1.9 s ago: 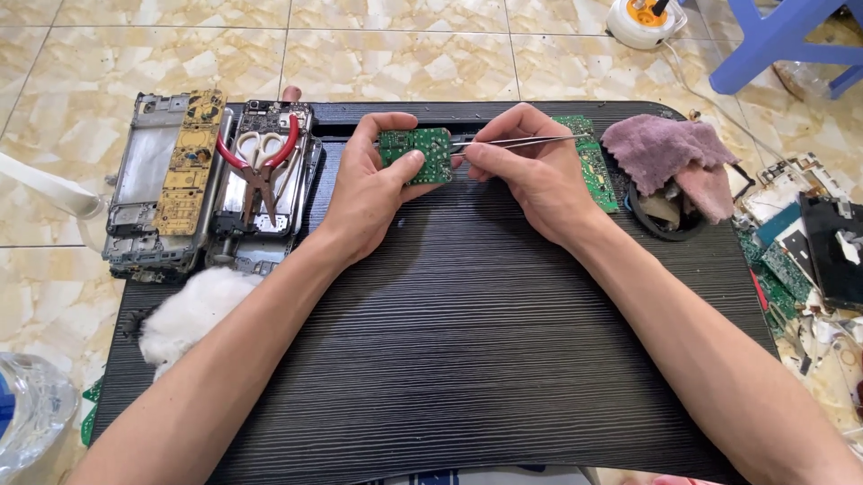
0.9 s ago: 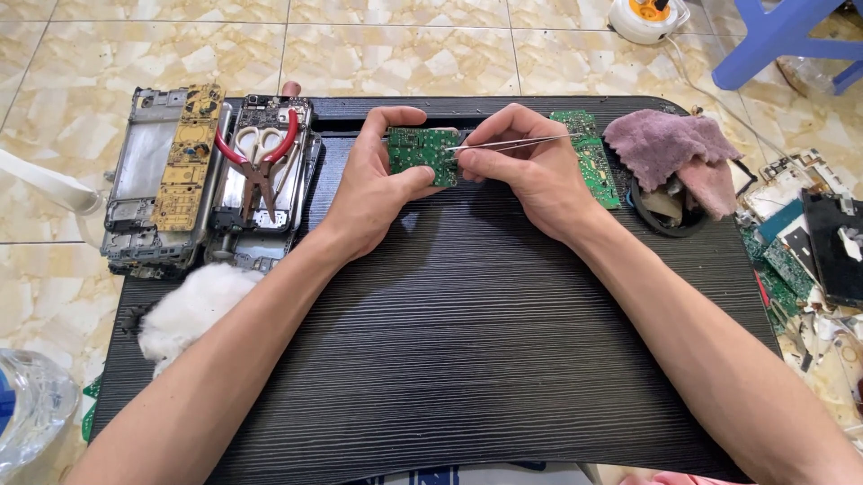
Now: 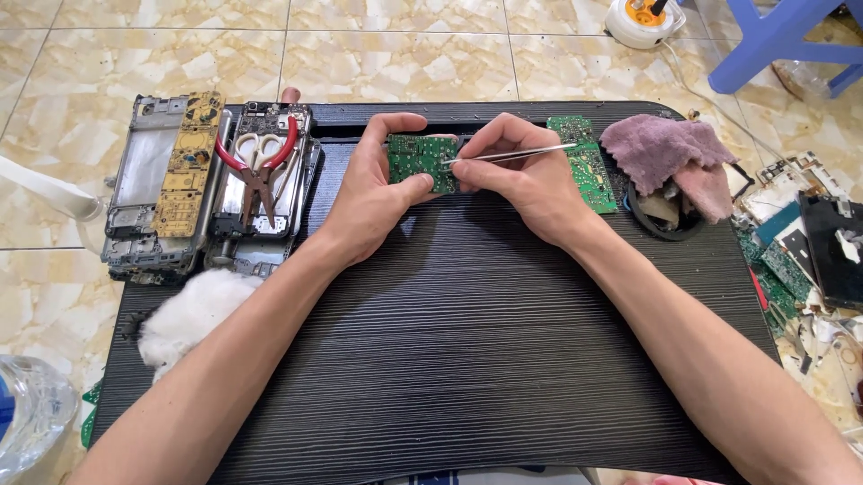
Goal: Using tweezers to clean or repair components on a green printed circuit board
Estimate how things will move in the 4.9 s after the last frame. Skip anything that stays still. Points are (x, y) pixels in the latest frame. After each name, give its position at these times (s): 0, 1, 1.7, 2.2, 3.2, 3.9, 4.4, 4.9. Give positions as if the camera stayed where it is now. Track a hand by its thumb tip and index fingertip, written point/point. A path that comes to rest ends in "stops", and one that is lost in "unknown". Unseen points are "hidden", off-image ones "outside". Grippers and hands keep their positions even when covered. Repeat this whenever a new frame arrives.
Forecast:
left hand: (430, 181)/(424, 122) (424, 177)/(418, 116) (428, 180)/(426, 128) (431, 172)/(428, 124) (432, 179)/(432, 127) (432, 162)/(425, 126) (442, 164)/(434, 129) (451, 170)/(448, 123)
right hand: (454, 170)/(463, 153) (453, 168)/(460, 154) (449, 172)/(457, 161) (460, 169)/(475, 157) (452, 171)/(462, 159) (460, 159)/(475, 149) (471, 149)/(475, 136) (470, 149)/(477, 135)

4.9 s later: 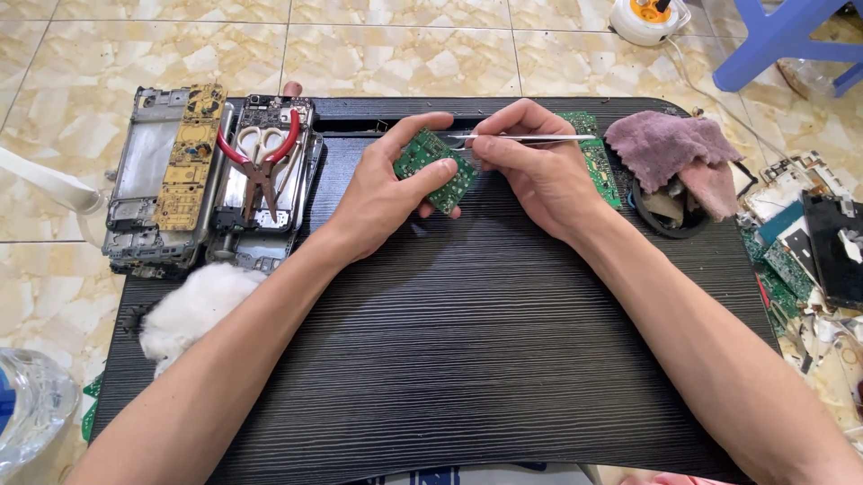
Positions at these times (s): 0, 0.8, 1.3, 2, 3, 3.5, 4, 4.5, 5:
small green circuit board: (436, 171) (436, 174) (430, 172) (433, 172) (437, 173) (431, 170) (436, 173) (439, 187) (441, 196)
metal tweezers: (522, 137) (518, 147) (511, 163) (510, 149) (509, 149) (501, 157) (514, 141) (522, 135) (522, 137)
left hand: (455, 164)/(452, 117) (452, 155)/(448, 143) (449, 152)/(443, 143) (451, 152)/(444, 142) (451, 149)/(451, 141) (448, 148)/(447, 143) (451, 150)/(451, 141) (463, 168)/(463, 156) (472, 187)/(463, 179)
right hand: (474, 143)/(481, 130) (460, 153)/(471, 137) (449, 158)/(455, 147) (458, 148)/(462, 133) (464, 143)/(460, 130) (453, 149)/(451, 135) (471, 134)/(469, 127) (483, 129)/(479, 129) (485, 139)/(480, 141)

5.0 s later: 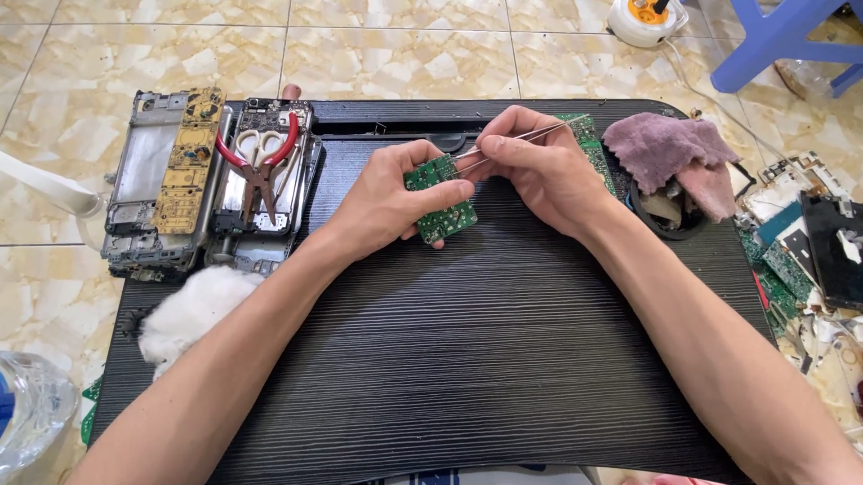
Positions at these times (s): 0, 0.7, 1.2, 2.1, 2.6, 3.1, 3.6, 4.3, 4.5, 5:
left hand: (471, 188)/(462, 180) (472, 193)/(464, 183) (473, 194)/(466, 183) (466, 192)/(463, 185) (459, 172)/(457, 171) (472, 192)/(465, 180) (468, 199)/(467, 183) (461, 200)/(459, 188) (468, 205)/(465, 186) (472, 199)/(468, 180)

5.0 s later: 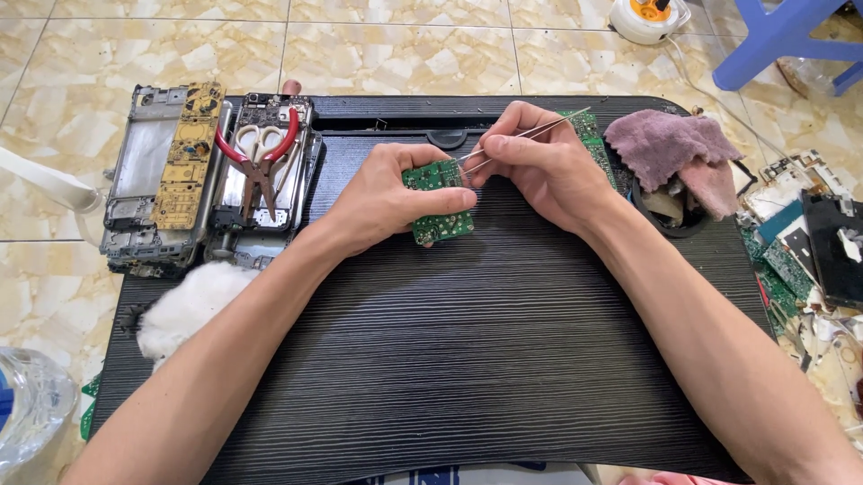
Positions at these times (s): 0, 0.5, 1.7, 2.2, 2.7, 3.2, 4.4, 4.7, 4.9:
small green circuit board: (438, 201) (437, 200) (439, 196) (444, 198) (437, 197) (433, 187) (439, 195) (437, 186) (434, 183)
metal tweezers: (523, 136) (524, 137) (524, 135) (527, 134) (524, 135) (521, 139) (525, 140) (522, 153) (517, 159)
left hand: (473, 195)/(469, 176) (466, 187)/(458, 175) (467, 187)/(460, 175) (467, 187)/(459, 175) (462, 184)/(453, 172) (465, 175)/(459, 170) (465, 185)/(458, 178) (465, 174)/(459, 171) (464, 165)/(459, 161)
right hand: (486, 143)/(486, 145) (479, 147)/(481, 144) (485, 143)/(484, 144) (488, 141)/(487, 146) (474, 147)/(479, 145) (472, 147)/(474, 143) (467, 155)/(473, 147) (462, 157)/(470, 150) (461, 151)/(473, 146)

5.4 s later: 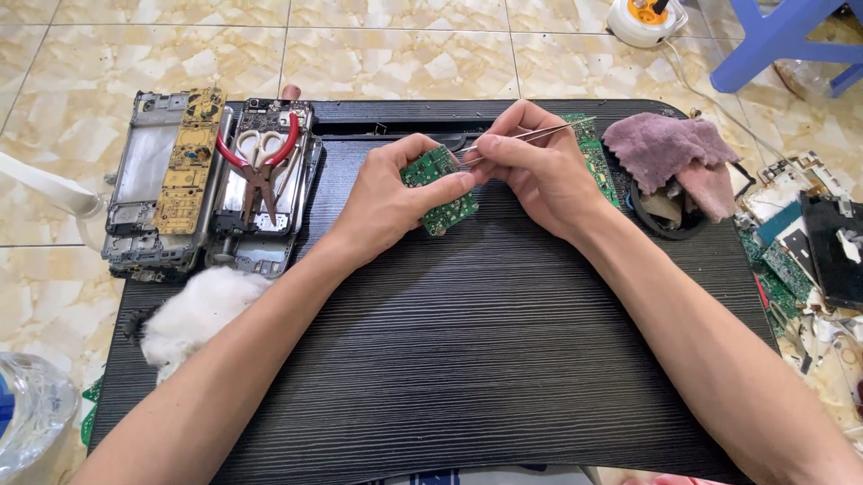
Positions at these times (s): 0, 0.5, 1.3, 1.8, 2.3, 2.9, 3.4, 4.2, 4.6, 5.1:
left hand: (464, 178)/(453, 161) (465, 181)/(456, 166) (465, 189)/(458, 179) (467, 176)/(460, 170) (463, 182)/(453, 172) (463, 183)/(453, 171) (458, 185)/(449, 173) (450, 179)/(450, 152) (444, 178)/(440, 141) (443, 176)/(445, 138)
right hand: (481, 139)/(488, 140) (480, 139)/(486, 140) (468, 158)/(480, 152) (477, 142)/(488, 143) (479, 142)/(487, 143) (479, 142)/(488, 144) (475, 147)/(484, 146) (478, 151)/(486, 139) (481, 151)/(486, 141) (487, 143)/(487, 137)

